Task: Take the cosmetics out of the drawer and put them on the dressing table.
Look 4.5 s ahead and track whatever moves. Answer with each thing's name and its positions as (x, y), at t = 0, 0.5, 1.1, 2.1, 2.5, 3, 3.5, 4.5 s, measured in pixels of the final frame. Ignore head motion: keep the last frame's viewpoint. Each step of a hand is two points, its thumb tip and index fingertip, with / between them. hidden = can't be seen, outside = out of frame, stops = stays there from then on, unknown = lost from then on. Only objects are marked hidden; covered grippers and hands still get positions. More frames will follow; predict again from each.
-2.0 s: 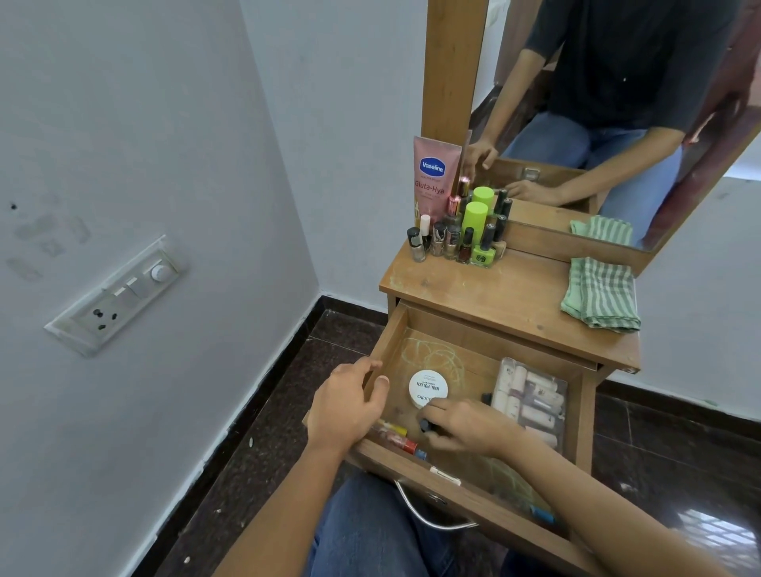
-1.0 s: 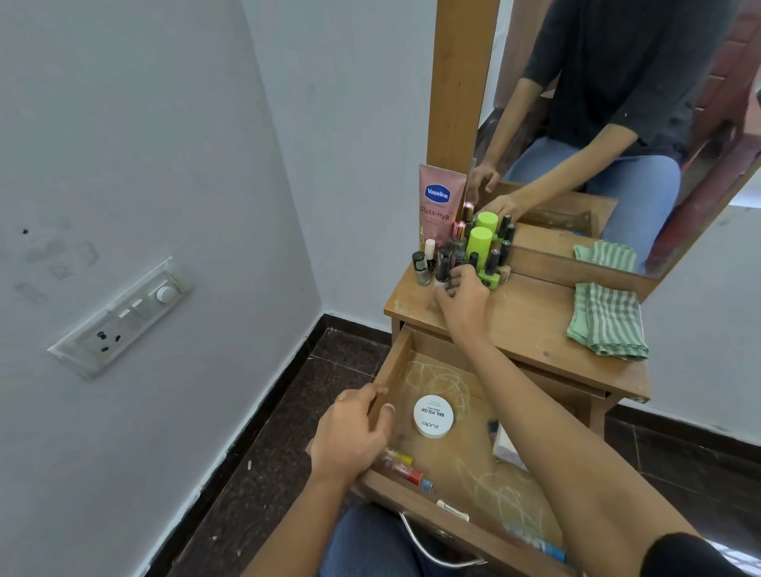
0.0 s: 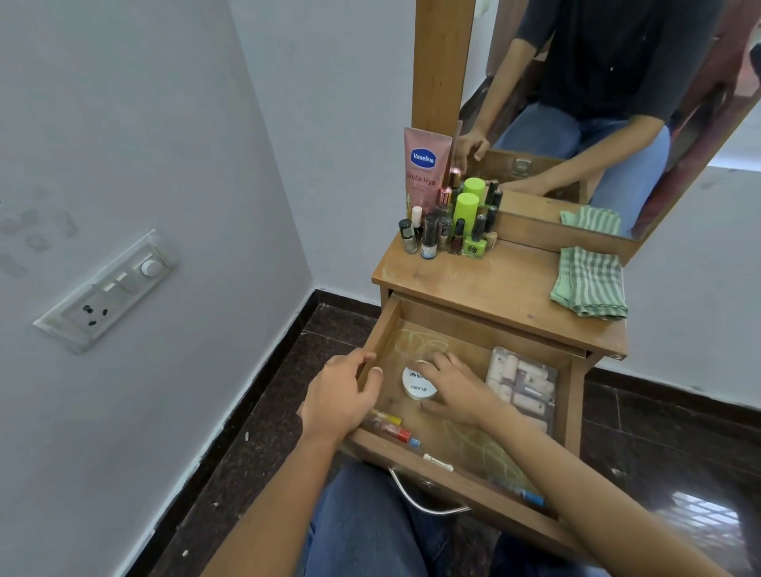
round white tub: (419, 379) (463, 298) (479, 281) (461, 265) stops
lipstick with clear cap and black base: (479, 387) (479, 387) (479, 387) hidden hidden (468, 378) (470, 366) (502, 261)
right hand: (420, 402)/(411, 361) (444, 311)/(468, 281) (468, 292)/(478, 263) (454, 353)/(451, 348) (486, 381)/(478, 376) (475, 386)/(460, 379) (473, 371)/(461, 358) (493, 273)/(497, 268)

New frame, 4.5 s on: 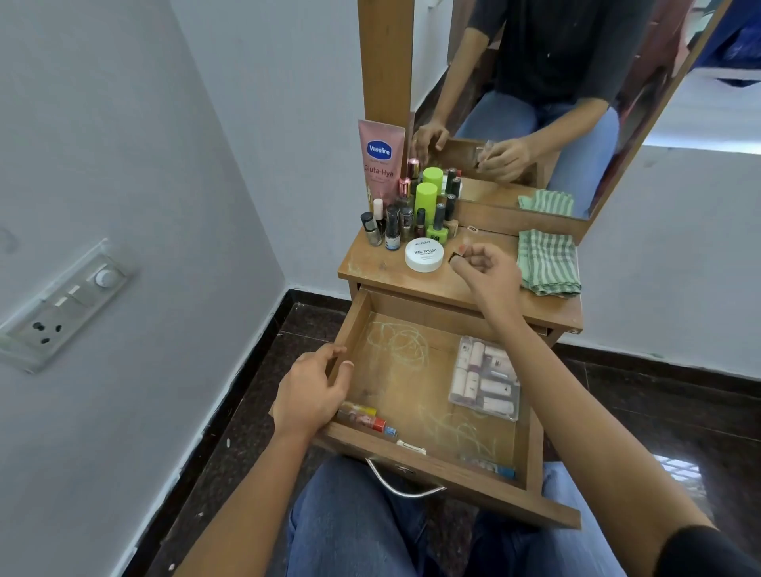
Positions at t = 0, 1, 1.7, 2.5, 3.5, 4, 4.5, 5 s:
lipstick with clear cap and black base: (460, 247) (421, 233) stops
lip balm with red base: (370, 421) (370, 421) (361, 415) (368, 252) (367, 242) stops
lip balm with yellow base: (361, 409) (361, 409) (361, 409) (361, 409) (361, 409) (365, 404) (392, 263) (396, 275)
left hand: (347, 359)/(343, 345) (345, 360)/(344, 345) (345, 360)/(344, 345) (346, 359)/(345, 344) (344, 360)/(344, 345) (345, 359)/(344, 344) (346, 357)/(343, 342) (324, 352)/(308, 336)
right hand: (454, 260)/(457, 255) (420, 294)/(420, 290) (366, 415)/(371, 405) (369, 266)/(369, 257) (366, 400)/(369, 390) (371, 410)/(372, 399) (393, 266)/(395, 259) (401, 274)/(410, 264)

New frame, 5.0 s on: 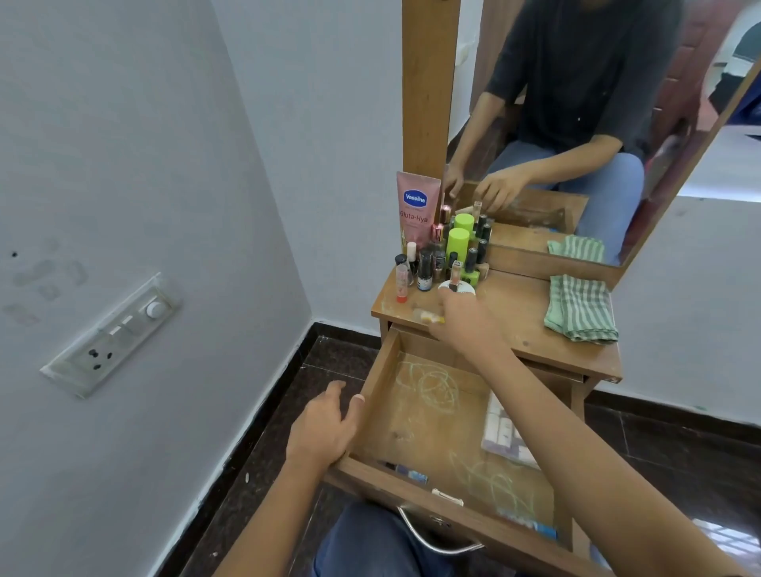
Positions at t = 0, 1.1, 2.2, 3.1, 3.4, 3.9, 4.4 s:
lip balm with yellow base: (430, 316) (414, 284) stops
small blue spray bottle: (409, 472) (409, 472) (408, 463) (428, 401) (425, 364) (430, 288) (428, 284)
left hand: (357, 390)/(341, 373) (353, 386)/(349, 380) (352, 387)/(351, 390) stops
right hand: (434, 315)/(443, 305) (415, 296)/(419, 288) (392, 445)/(388, 448) (426, 417)/(419, 399) (424, 371)/(423, 366) (427, 301)/(432, 289) (427, 296)/(433, 282)

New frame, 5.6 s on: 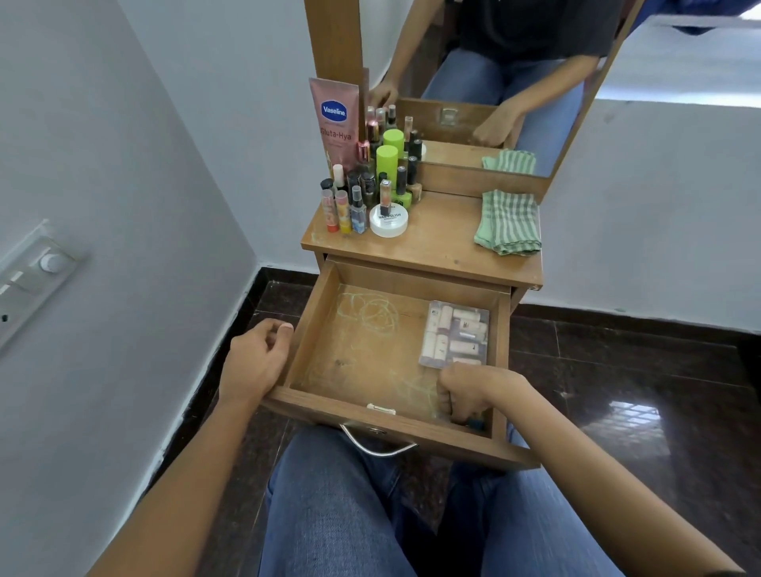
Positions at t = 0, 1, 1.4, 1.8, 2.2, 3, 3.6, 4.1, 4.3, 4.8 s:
lip balm with blue base: (473, 422) (430, 194) (414, 191) (396, 198) stops
clear plastic box of false nails: (454, 337) (454, 337) (454, 337) (454, 337) (454, 337) (456, 334) (427, 326) (448, 261) (451, 251) (451, 245)
right hand: (458, 414)/(445, 409) (431, 199)/(433, 196) (415, 194)/(417, 188) (395, 200)/(401, 196) (410, 206)/(419, 192) (444, 344)/(445, 347) (418, 343)/(421, 344) (432, 272)/(436, 274) (436, 273)/(442, 267) (441, 280)/(447, 257)

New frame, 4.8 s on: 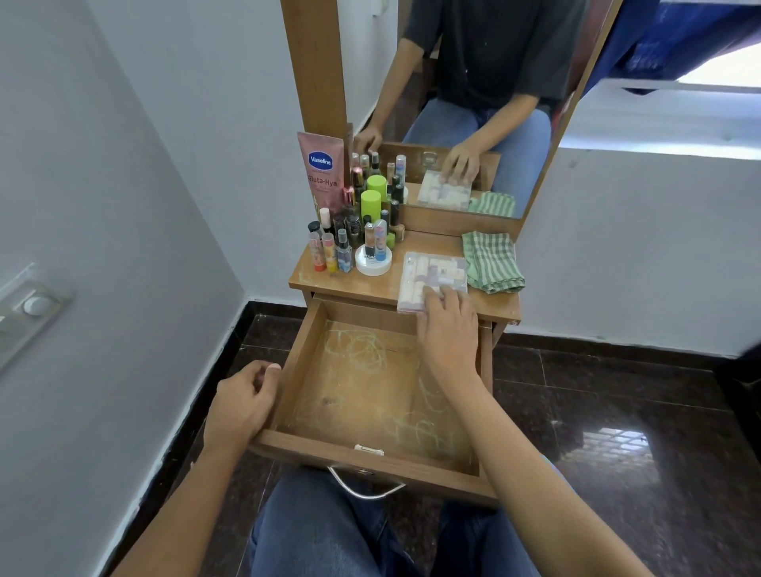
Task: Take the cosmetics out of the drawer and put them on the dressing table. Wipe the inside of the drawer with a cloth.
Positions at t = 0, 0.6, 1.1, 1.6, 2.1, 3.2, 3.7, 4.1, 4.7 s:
clear plastic box of false nails: (433, 282) (428, 256) stops
green checked cloth: (492, 262) (492, 262) (492, 256) (496, 267) (493, 279) (446, 371) (447, 365) (442, 363) (435, 365)
left hand: (272, 363)/(278, 371) (271, 362)/(278, 370) (274, 362)/(279, 372) (274, 361)/(274, 362) (306, 357)/(282, 337) (305, 361)/(289, 347) (310, 363)/(292, 350) (312, 364)/(294, 350) (313, 368)/(294, 351)
right hand: (424, 316)/(430, 294) (426, 277)/(425, 260) (482, 272)/(485, 252) (474, 279)/(491, 280) (510, 294)/(499, 283) (421, 386)/(452, 351) (419, 367)/(450, 347) (413, 367)/(444, 344) (403, 370)/(435, 346)

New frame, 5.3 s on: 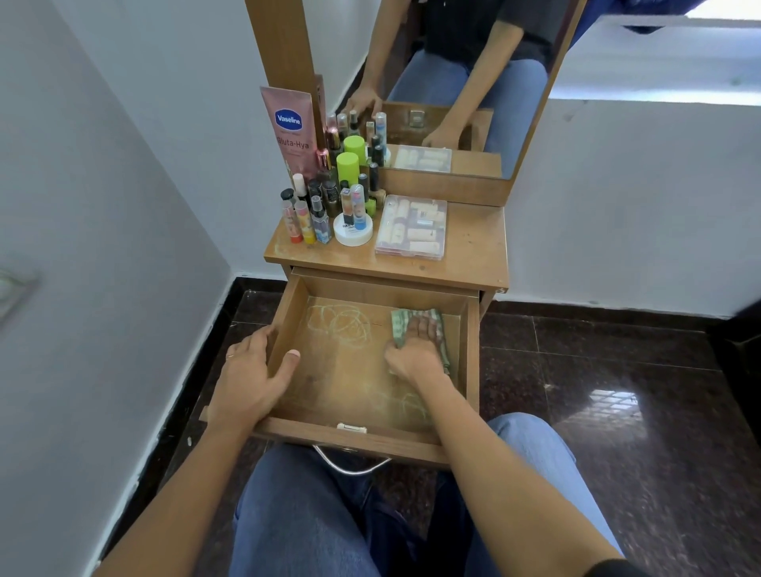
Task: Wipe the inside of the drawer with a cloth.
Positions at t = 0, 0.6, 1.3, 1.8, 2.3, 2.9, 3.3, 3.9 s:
green checked cloth: (420, 335) (421, 335) (379, 346) (390, 334) (393, 335) (389, 333) (374, 359) (346, 344)
right hand: (393, 339)/(420, 314) (398, 345)/(418, 312) (377, 368)/(371, 326) (394, 359)/(376, 312) (397, 360)/(379, 316) (374, 350)/(372, 318) (361, 376)/(353, 344) (334, 366)/(324, 332)

